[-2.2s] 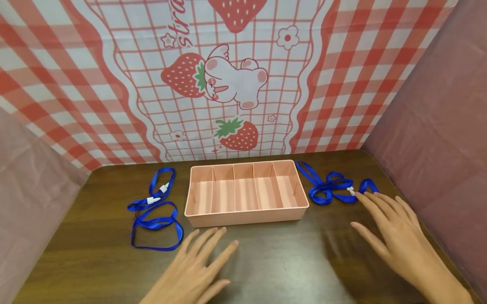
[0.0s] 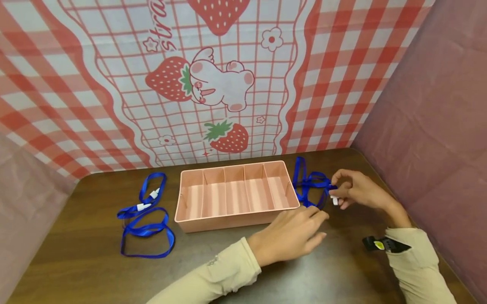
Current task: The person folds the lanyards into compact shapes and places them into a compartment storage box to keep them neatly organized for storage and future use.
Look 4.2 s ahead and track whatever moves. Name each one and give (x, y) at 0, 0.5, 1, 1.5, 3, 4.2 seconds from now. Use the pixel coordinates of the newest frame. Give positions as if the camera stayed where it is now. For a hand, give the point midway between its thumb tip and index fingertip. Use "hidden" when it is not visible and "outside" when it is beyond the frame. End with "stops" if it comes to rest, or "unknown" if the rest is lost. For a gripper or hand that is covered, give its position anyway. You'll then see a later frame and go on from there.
blue lanyard with white clip: (321, 194) (311, 187) (308, 187) (311, 191) (311, 204) (266, 216)
left hand: (330, 226) (325, 209) (320, 204) (313, 197) (255, 194) (189, 212)
right hand: (334, 190) (325, 195) (322, 203) (320, 204) (329, 210) (323, 228)

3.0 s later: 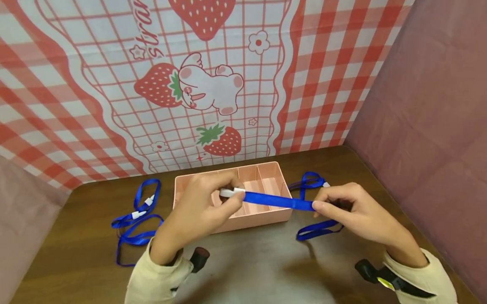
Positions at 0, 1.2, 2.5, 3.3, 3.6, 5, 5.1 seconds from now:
blue lanyard with white clip: (297, 205) (260, 220) (231, 236) (227, 249) (225, 250) (223, 268) (224, 269)
left hand: (245, 197) (181, 217) (139, 238) (114, 265) (118, 270) (149, 252) (156, 249)
right hand: (320, 209) (316, 228) (335, 238) (343, 232) (338, 228) (319, 234) (314, 235)

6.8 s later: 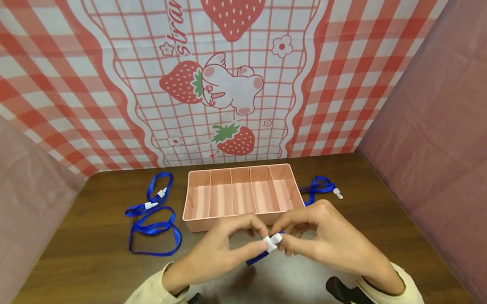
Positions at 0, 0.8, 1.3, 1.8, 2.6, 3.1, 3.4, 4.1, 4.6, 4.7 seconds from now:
blue lanyard with white clip: (263, 251) (251, 239) (250, 253) (261, 234) (262, 227) (262, 222) (261, 223) (261, 232) (261, 253) (260, 257)
left hand: (272, 242) (272, 228) (271, 238) (270, 236) (257, 234) (246, 232) (238, 236) (218, 244) (220, 261) (219, 270)
right hand: (279, 238) (268, 228) (270, 225) (278, 222) (290, 216) (299, 211) (314, 206) (317, 221) (312, 240) (311, 242)

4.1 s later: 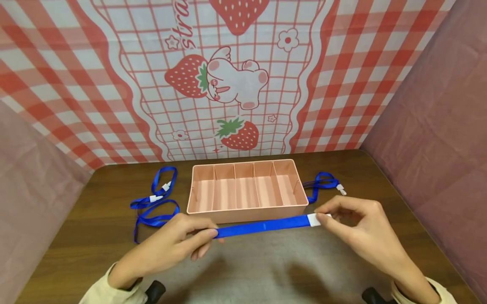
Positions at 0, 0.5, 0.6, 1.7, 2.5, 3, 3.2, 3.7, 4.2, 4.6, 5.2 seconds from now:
blue lanyard with white clip: (265, 226) (264, 247) (263, 251) (256, 268) (267, 245) (256, 247) (253, 244) (256, 238) (255, 236) (259, 234) (260, 225)
left hand: (222, 237) (224, 254) (223, 263) (233, 277) (263, 243) (259, 236) (259, 234) (264, 231) (267, 226) stops
right hand: (321, 216) (315, 235) (314, 237) (294, 256) (278, 240) (266, 233) (264, 233) (269, 230) (271, 229) (269, 222) (276, 215)

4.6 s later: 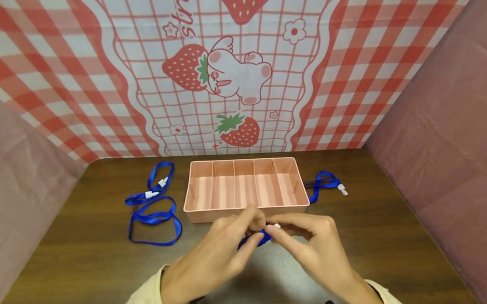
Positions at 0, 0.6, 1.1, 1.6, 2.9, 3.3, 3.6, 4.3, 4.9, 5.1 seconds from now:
blue lanyard with white clip: (260, 237) (261, 228) (268, 228) (271, 224) (266, 235) (260, 232) (258, 228) (268, 223) (270, 225) (270, 228)
left hand: (270, 230) (271, 228) (264, 220) (264, 224) (277, 232) (271, 226) (262, 225) (257, 234) (253, 235) (253, 236)
right hand: (271, 226) (279, 218) (290, 214) (291, 212) (279, 228) (285, 222) (287, 220) (301, 215) (303, 220) (305, 226)

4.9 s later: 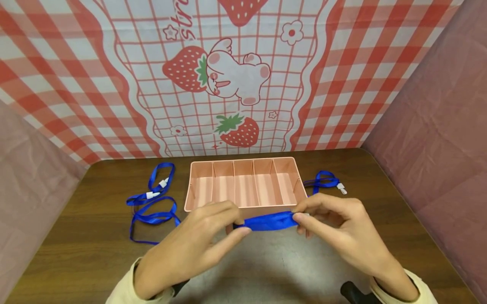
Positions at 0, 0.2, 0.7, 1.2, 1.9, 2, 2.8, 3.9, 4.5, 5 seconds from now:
blue lanyard with white clip: (269, 222) (269, 225) (271, 229) (270, 230) (276, 231) (276, 230) (275, 238) (260, 234) (265, 223) (264, 249)
left hand: (252, 232) (252, 233) (255, 233) (257, 232) (265, 243) (270, 237) (274, 264) (271, 227) (271, 223) (269, 247)
right hand: (301, 217) (303, 223) (304, 223) (304, 219) (295, 214) (295, 213) (291, 223) (271, 229) (277, 223) (274, 251)

